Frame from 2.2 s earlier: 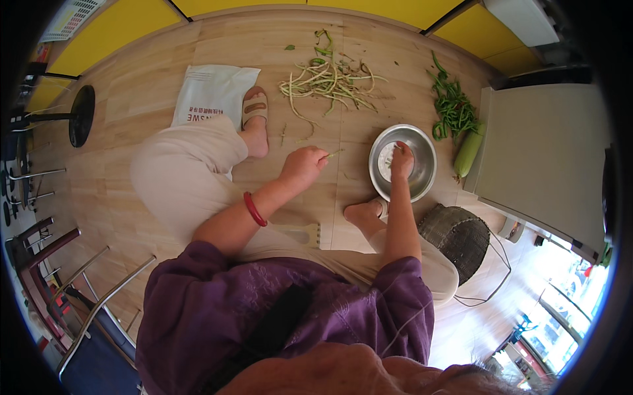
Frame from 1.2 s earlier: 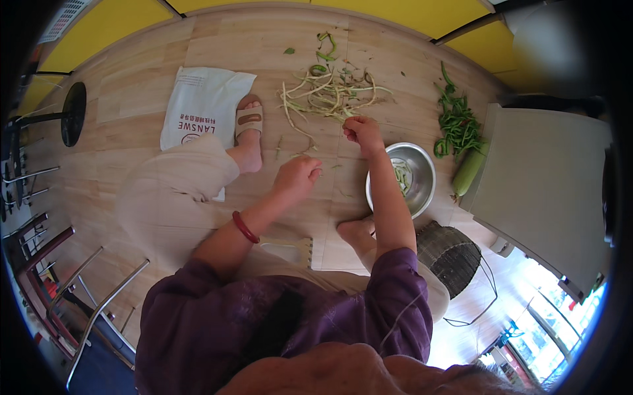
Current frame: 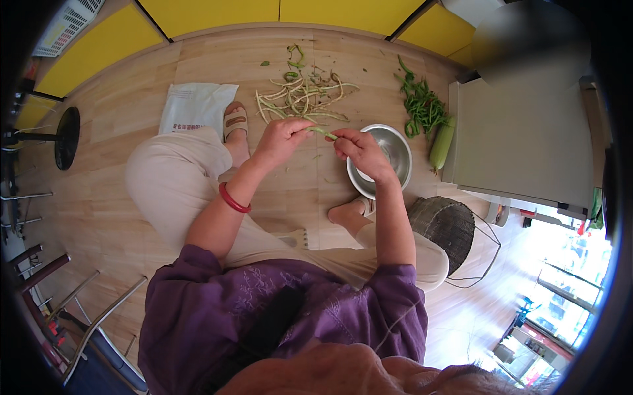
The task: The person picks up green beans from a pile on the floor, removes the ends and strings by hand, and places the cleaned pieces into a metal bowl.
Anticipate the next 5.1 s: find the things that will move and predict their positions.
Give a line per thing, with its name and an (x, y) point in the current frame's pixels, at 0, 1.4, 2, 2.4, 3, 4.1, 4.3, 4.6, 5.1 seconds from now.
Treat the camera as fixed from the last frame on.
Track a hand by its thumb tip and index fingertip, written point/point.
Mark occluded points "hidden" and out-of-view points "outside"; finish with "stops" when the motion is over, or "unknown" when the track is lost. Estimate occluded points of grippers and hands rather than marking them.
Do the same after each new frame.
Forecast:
green bean: (322, 132) (305, 147) (301, 146) (307, 150) (303, 143) (362, 139) hidden hidden hidden
left hand: (307, 135)/(312, 127) (296, 149)/(298, 146) (295, 148)/(294, 145) (291, 149)/(290, 147) (288, 148)/(287, 153) (299, 159)/(299, 145) (302, 167)/(302, 153) (303, 165)/(302, 155) (297, 140)/(296, 133)
right hand: (338, 141)/(329, 140) (320, 145)/(316, 142) (312, 147)/(311, 145) (335, 137)/(333, 136) (321, 141)/(320, 141) (359, 143)/(358, 135) (315, 135)/(313, 130) (311, 127)/(311, 123) (323, 126)/(323, 121)

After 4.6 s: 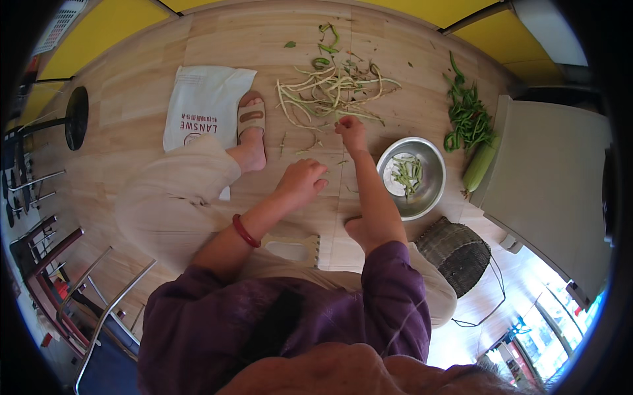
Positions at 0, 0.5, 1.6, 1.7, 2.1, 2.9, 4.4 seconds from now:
green bean: (356, 115) (350, 131) (336, 167) (335, 167) (292, 154) (326, 168) (290, 157)
left hand: (323, 184)/(324, 171) (319, 156)/(319, 146) (332, 173)/(332, 171) (332, 171)/(332, 169) (293, 130)/(302, 130) (322, 168)/(317, 167) (296, 137)/(302, 141)
right hand: (340, 126)/(339, 121) (353, 142)/(353, 135) (340, 174)/(342, 175) (340, 173)/(340, 173) (334, 181)/(333, 173) (331, 175)/(330, 174) (328, 173)/(326, 169)

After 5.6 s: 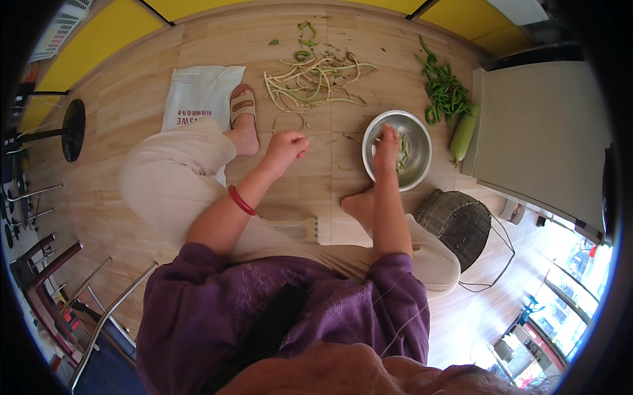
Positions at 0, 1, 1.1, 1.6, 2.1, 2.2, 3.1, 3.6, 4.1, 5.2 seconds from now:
pale green bean: (340, 100) (334, 107) (341, 114) (336, 144) (298, 149) (292, 167) (316, 149) (318, 144) (311, 153) (389, 138)
left hand: (308, 143)/(310, 145) (315, 144)/(316, 137) (319, 134)/(321, 127) (334, 141)/(333, 138) (311, 113)/(318, 118) (318, 121)/(325, 127) (311, 147)/(309, 143) (299, 142)/(298, 143) (302, 149)/(300, 148) (314, 146)/(316, 136)
right hand: (383, 129)/(382, 126) (351, 122)/(350, 121) (354, 120)/(352, 121) (343, 139)/(344, 140) (325, 146)/(317, 136) (318, 150)/(308, 140) (325, 149)/(322, 144) (362, 131)/(357, 130) (323, 153)/(317, 152) (383, 141)/(384, 134)

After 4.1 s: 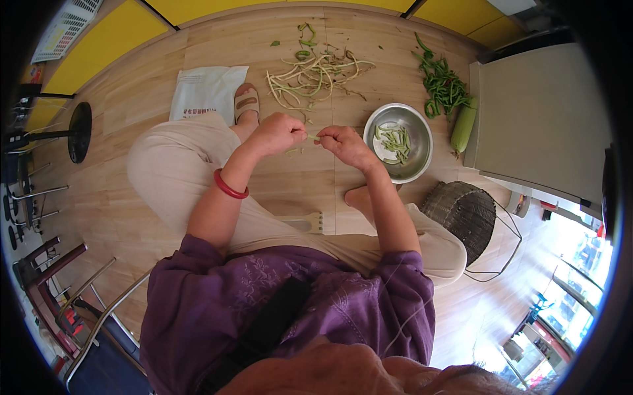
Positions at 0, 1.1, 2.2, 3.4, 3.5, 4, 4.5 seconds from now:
pale green bean: (312, 136) (390, 131) hidden hidden hidden hidden hidden
long green bean: hidden hidden (315, 89) (311, 131) (315, 126) (311, 136) (318, 140)
left hand: (303, 137)/(302, 137) (316, 136)/(317, 127) (301, 104)/(302, 101) (306, 129)/(304, 126) (304, 129)/(302, 126) (304, 133)/(301, 133) (306, 137)/(304, 138)
right hand: (324, 140)/(318, 140) (384, 134)/(385, 127) (312, 109)/(317, 103) (325, 136)/(324, 136) (335, 130)/(339, 134) (323, 142)/(321, 148) (325, 135)/(317, 143)

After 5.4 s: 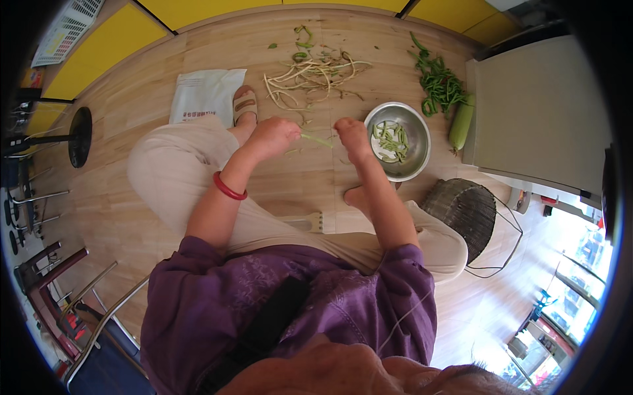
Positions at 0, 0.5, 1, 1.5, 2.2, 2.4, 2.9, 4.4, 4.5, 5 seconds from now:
long pale green bean: hidden hidden hidden (342, 67) (342, 67) (343, 67) (344, 52) (335, 102) (332, 103) (323, 112)
left hand: (297, 135)/(295, 134) (295, 132)/(295, 132) (301, 147)/(299, 147) (309, 133)/(308, 133) (322, 139)/(322, 126) (319, 140)/(318, 131) (321, 136)/(322, 128) (317, 112)/(315, 108) (314, 114)/(312, 110) (309, 120)/(308, 118)
right hand: (340, 123)/(336, 128) (319, 140)/(319, 142) (322, 133)/(320, 138) (320, 132)/(315, 135) (364, 82)/(366, 76) (360, 76)/(364, 73) (365, 52)/(365, 48) (408, 94)/(402, 95) (411, 95)/(403, 92) (357, 113)/(356, 104)

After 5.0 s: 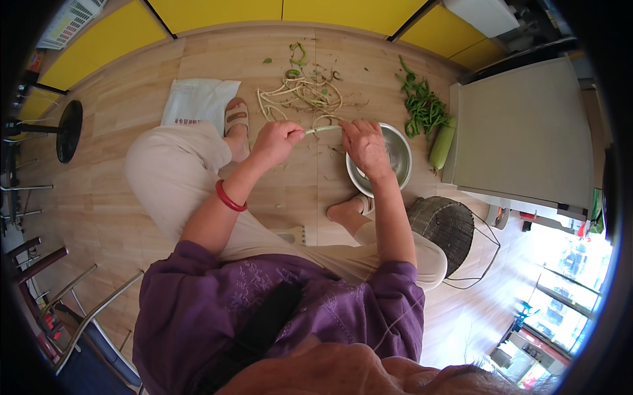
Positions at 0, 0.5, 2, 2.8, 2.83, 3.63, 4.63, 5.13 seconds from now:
long pale green bean: (316, 129) (314, 137) (301, 140) (308, 151) (306, 151) (302, 144) (304, 151) (302, 146)
left hand: (302, 136)/(300, 134) (305, 140)/(303, 137) (292, 142)/(291, 140) (299, 151)/(296, 151) (300, 150)/(297, 150) (297, 143)/(296, 152) (292, 151)/(290, 155) (291, 148)/(291, 156)
right hand: (347, 132)/(346, 123) (333, 140)/(331, 134) (366, 129)/(359, 131) (321, 147)/(316, 150) (315, 151)/(311, 154) (317, 148)/(312, 151) (339, 135)/(335, 138) (316, 151)/(313, 149)

